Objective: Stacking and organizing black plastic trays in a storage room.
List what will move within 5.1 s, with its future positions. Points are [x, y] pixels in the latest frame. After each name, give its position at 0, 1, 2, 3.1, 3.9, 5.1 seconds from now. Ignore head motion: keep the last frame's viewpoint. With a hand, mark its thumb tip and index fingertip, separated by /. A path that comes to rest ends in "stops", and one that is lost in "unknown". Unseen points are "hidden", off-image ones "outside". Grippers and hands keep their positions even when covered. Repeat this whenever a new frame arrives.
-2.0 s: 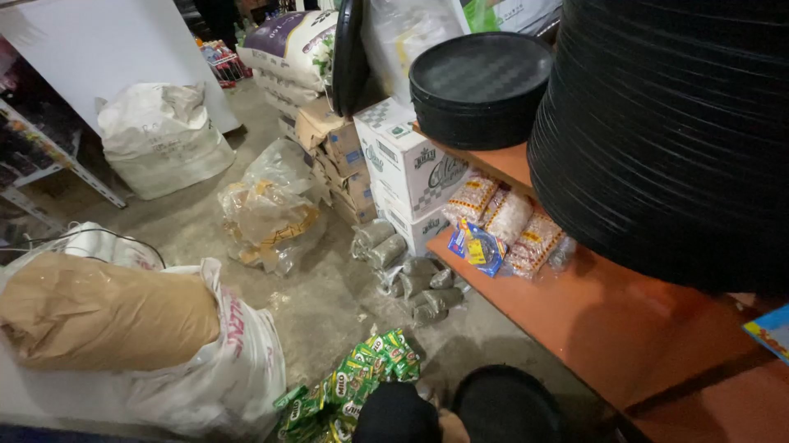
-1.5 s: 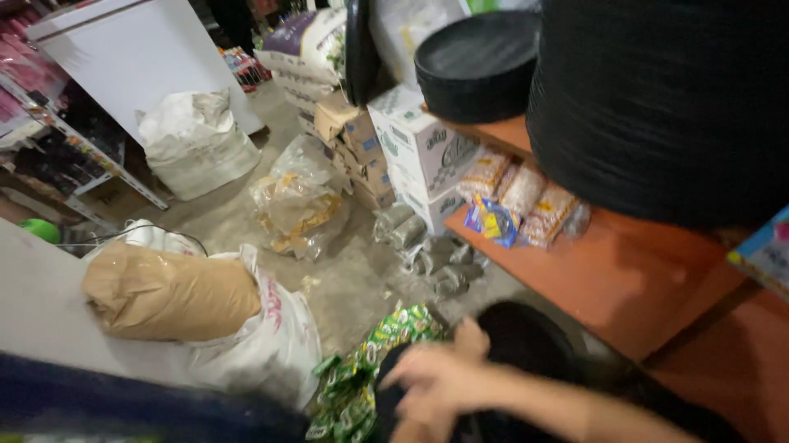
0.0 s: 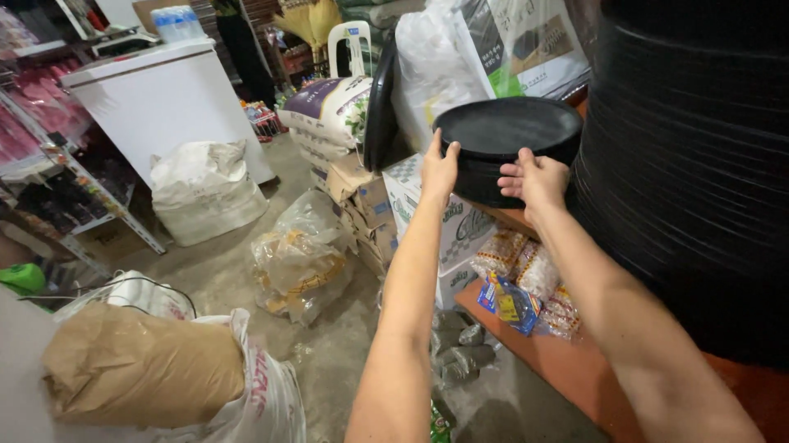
round black plastic tray: outside outside outside [473, 167] [521, 119] hidden
left hand: [457, 143]/[438, 128] [472, 159]/[457, 145] outside [428, 207]/[390, 182] [472, 137]/[447, 129] outside
right hand: [524, 148]/[516, 161] [528, 178]/[522, 193] outside [529, 201]/[551, 179] [541, 162]/[578, 138] outside

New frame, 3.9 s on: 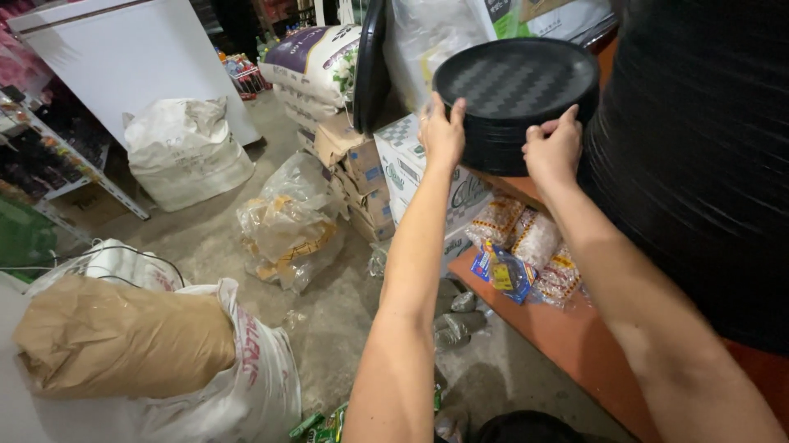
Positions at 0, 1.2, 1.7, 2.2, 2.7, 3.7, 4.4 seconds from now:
round black plastic tray: [515, 80] hidden hidden [519, 126] [519, 126] hidden hidden
round black plastic tray: [530, 431] outside outside [500, 408] [470, 160] [528, 63] hidden
left hand: [461, 100]/[434, 91] outside outside [430, 410]/[413, 376] [412, 211]/[374, 181] [466, 97]/[443, 82] [485, 391]/[465, 364]
right hand: [535, 128]/[576, 101] outside outside [559, 441]/[567, 402] [517, 201]/[560, 165] [533, 144]/[575, 98] [526, 421]/[511, 398]

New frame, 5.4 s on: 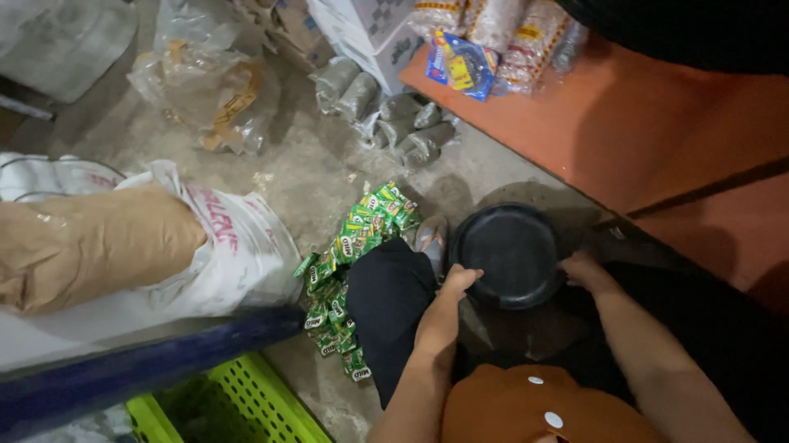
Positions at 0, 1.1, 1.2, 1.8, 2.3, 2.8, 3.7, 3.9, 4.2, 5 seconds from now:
round black plastic tray: [507, 256] hidden hidden outside outside hidden hidden outside outside hidden
round black plastic tray: hidden [491, 240] [491, 240] [491, 240] [491, 240] [491, 240] [502, 287] [479, 245] [404, 106] outside
left hand: [482, 270]/[466, 271] [330, 139]/[272, 114] [325, 99]/[236, 74] outside outside [452, 144]/[418, 112] [466, 284]/[459, 285] [432, 256]/[423, 244] [361, 186]/[318, 153] outside
right hand: [550, 264]/[560, 263] [475, 53]/outside outside outside outside [496, 161]/[489, 148] [550, 266]/[550, 258] [543, 221]/[544, 207] [536, 105]/[554, 56] outside

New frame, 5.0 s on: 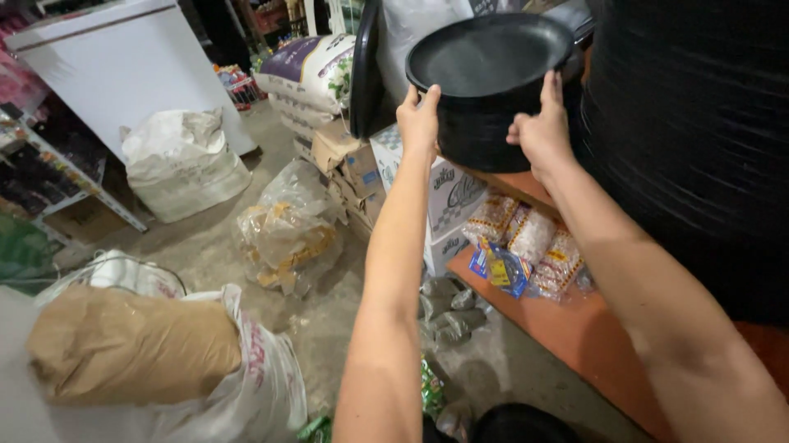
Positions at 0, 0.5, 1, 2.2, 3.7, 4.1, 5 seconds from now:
round black plastic tray: [489, 55] [508, 53] [518, 34] hidden hidden hidden hidden
round black plastic tray: [524, 427] [524, 427] [524, 427] outside [536, 30] [544, 24] hidden
left hand: [436, 89]/[429, 85] [452, 82]/[431, 68] [468, 77]/[433, 56] outside [459, 110]/[418, 87] [468, 69]/[444, 55] [516, 244]/[490, 213]
right hand: [519, 120]/[551, 70] [526, 122]/[549, 68] [524, 128]/[534, 72] outside [564, 88]/[608, 65] [565, 61]/[618, 39] [558, 338]/[548, 313]

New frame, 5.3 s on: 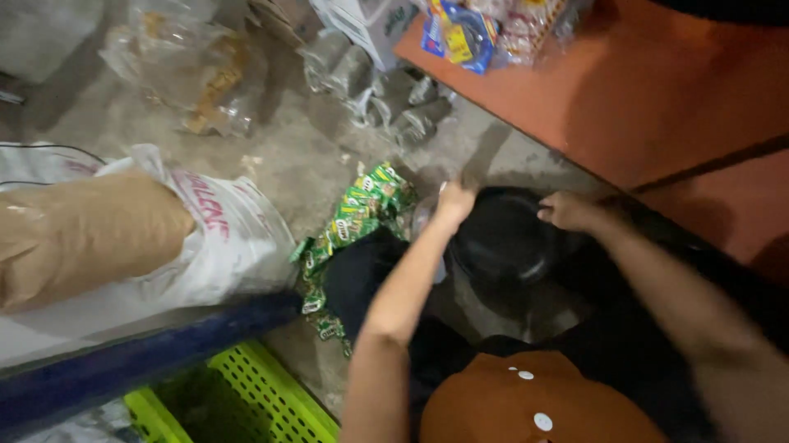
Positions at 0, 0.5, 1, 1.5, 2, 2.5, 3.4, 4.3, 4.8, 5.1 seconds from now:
round black plastic tray: [503, 234] [500, 225] [502, 222] [434, 177] outside outside hidden hidden hidden hidden
round black plastic tray: hidden hidden hidden [493, 245] [493, 245] [493, 245] [493, 245] [498, 239] [484, 209] [414, 134]
left hand: [474, 184]/[461, 176] [470, 263]/[448, 250] [464, 245]/[457, 238] [405, 191]/[377, 165] [190, 6]/outside outside outside [468, 255]/[444, 244] [435, 225]/[429, 213] [359, 174]/[336, 154]
right hand: [538, 215]/[541, 207] [533, 260]/[549, 251] [554, 242]/[556, 244] [520, 157]/[512, 149] outside outside outside [526, 264]/[535, 259] [537, 226]/[542, 216] [488, 164]/[499, 141]

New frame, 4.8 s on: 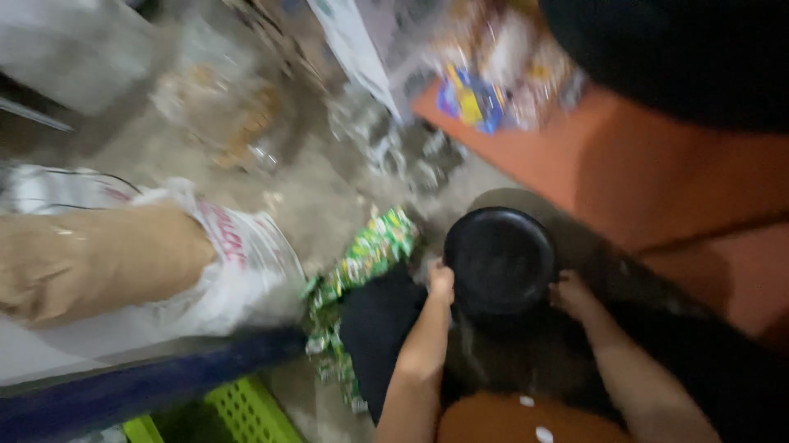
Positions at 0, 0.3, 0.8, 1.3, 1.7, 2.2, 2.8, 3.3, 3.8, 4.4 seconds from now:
round black plastic tray: [499, 260] [445, 181] outside outside outside hidden hidden hidden hidden outside
round black plastic tray: hidden [513, 345] [513, 345] [513, 345] [513, 345] [513, 345] [498, 301] [500, 296] [478, 238] outside
left hand: [449, 270]/[444, 257] [387, 212]/[367, 191] outside outside outside outside [468, 299]/[459, 300] [466, 310]/[439, 299] [424, 258]/[417, 248] [280, 114]/[206, 66]
right hand: [550, 282]/[556, 273] [509, 216]/[522, 196] outside outside outside outside [531, 307]/[542, 308] [527, 321]/[541, 318] [537, 265]/[546, 246] [477, 16]/outside

